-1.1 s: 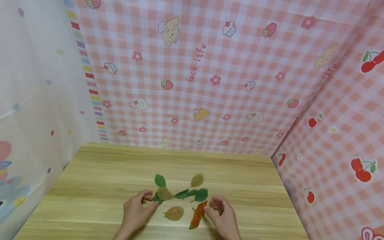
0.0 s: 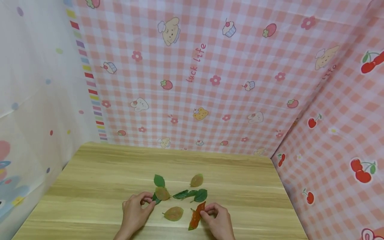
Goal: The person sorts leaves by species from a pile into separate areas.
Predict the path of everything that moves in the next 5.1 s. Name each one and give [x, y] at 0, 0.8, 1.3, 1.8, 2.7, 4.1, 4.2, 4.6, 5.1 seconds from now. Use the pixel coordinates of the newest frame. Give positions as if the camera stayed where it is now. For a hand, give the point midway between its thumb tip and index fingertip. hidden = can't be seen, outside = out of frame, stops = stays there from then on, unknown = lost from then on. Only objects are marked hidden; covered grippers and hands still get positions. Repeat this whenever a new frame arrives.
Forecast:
red-orange leaf: [201, 208] [205, 207] [216, 199] [220, 188] [217, 178] stops
dark green oval leaf: [156, 199] [156, 199] [155, 199] [156, 199] [156, 199] [153, 197] [152, 196] [147, 194] [123, 179]
left hand: [157, 197] [156, 197] [156, 197] [156, 197] [156, 197] [153, 196] [152, 196] [146, 193] [122, 180]
right hand: [200, 207] [205, 206] [216, 198] [220, 186] [217, 178] stops

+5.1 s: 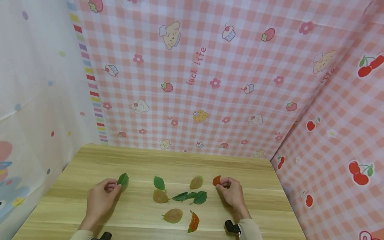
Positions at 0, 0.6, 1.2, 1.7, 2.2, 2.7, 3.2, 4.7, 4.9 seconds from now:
dark green oval leaf: [123, 181] [106, 173] [104, 171] stops
left hand: [122, 181] [105, 174] [103, 172] [103, 172] [103, 172] [103, 172] [102, 170] [147, 176] [150, 176]
right hand: [216, 182] [216, 182] [216, 182] [216, 182] [216, 182] [215, 182] [218, 177] [196, 210] [194, 213]

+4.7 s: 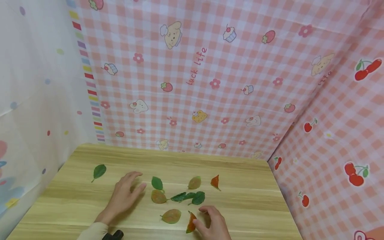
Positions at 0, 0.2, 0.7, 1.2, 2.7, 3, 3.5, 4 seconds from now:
green oval leaf: [157, 183] [157, 183] [157, 183] [157, 182] [157, 184] [155, 182] [148, 177] [141, 177]
left hand: [145, 176] [149, 176] [156, 175] [161, 175] [155, 179] [154, 177] [146, 173] [138, 172]

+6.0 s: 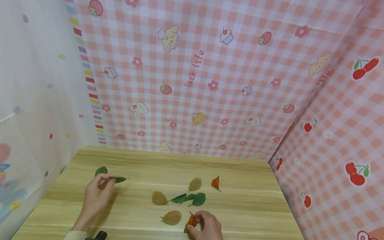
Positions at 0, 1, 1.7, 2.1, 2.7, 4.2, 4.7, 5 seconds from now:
red-orange leaf with green edge: [191, 221] hidden [191, 222] [191, 222] [191, 221] [193, 221] [198, 223] [202, 221]
green oval leaf: [119, 179] [110, 179] [107, 178] [108, 180] [114, 175] stops
left hand: [118, 175] [109, 175] [108, 179] [107, 178] [112, 175] stops

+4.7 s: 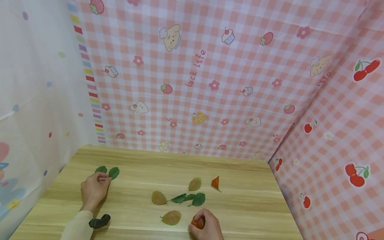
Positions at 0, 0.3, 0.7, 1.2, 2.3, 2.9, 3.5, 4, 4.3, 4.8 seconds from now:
red-orange leaf with green edge: [198, 223] [202, 221] [202, 212] [213, 205] [230, 188] [234, 184] [225, 184] stops
right hand: [191, 218] [193, 216] [203, 203] [213, 196] [228, 189] [231, 185] [225, 184] stops

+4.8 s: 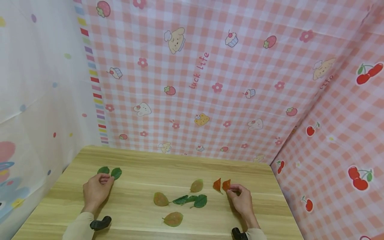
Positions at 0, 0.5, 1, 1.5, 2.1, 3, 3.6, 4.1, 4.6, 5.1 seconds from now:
left hand: [115, 175] [115, 174] [113, 173] [113, 173] [122, 173] [150, 189] [161, 195] [172, 192] [180, 193] [180, 195]
right hand: [225, 186] [226, 184] [228, 183] [231, 183] [230, 183] [204, 198] [188, 208] [179, 212] stops

